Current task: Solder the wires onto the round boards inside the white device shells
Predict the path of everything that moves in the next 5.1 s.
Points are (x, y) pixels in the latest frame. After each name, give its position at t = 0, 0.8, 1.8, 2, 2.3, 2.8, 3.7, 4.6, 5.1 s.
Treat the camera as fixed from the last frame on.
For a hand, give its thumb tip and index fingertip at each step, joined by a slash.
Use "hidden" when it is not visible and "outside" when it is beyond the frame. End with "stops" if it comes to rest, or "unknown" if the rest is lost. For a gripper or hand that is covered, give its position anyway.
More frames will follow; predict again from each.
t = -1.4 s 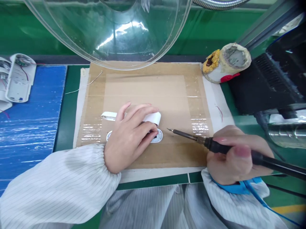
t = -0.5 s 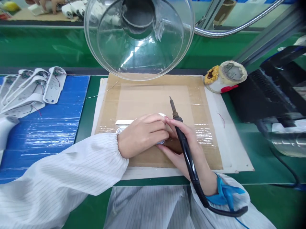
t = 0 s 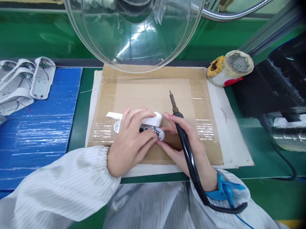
black soldering iron: (182, 130) (207, 143) (208, 147) (206, 148) (205, 149) (207, 147) (212, 145) (275, 129) (296, 127)
white device shell with wired board: (146, 124) (146, 124) (147, 123) (147, 123) (146, 123) (146, 123) (147, 123) (115, 145) hidden
left hand: (155, 137)/(156, 139) (155, 133)/(156, 136) (156, 137)/(156, 140) (155, 137)/(156, 141) (155, 136)/(155, 141) (155, 136)/(155, 140) (154, 135)/(154, 141) (94, 127)/(101, 117) (20, 44)/(12, 30)
right hand: (160, 141)/(169, 117) (209, 137)/(204, 140) (215, 140)/(211, 146) (212, 142)/(208, 148) (210, 142)/(204, 146) unknown

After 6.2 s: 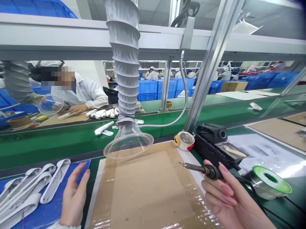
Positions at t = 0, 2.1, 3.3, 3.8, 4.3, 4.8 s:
black soldering iron: (212, 172) hidden (185, 185) (184, 186) stops
piece of solder wire: hidden (104, 168) (128, 212) (126, 214) stops
left hand: (90, 168)/(86, 162) (107, 170)/(104, 174) (121, 212)/(131, 214) (119, 214)/(129, 215) (118, 215)/(127, 217) (118, 215)/(126, 219)

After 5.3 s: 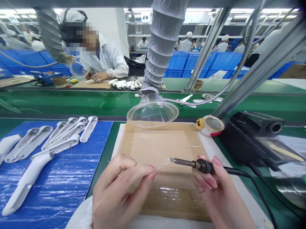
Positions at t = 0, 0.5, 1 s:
piece of solder wire: (156, 169) (157, 170) (148, 167)
left hand: (143, 167)/(153, 171) (144, 167)/(154, 171) (136, 165)/(146, 168)
right hand: (213, 158)/(200, 162) (212, 158)/(201, 164) (215, 159)/(208, 168)

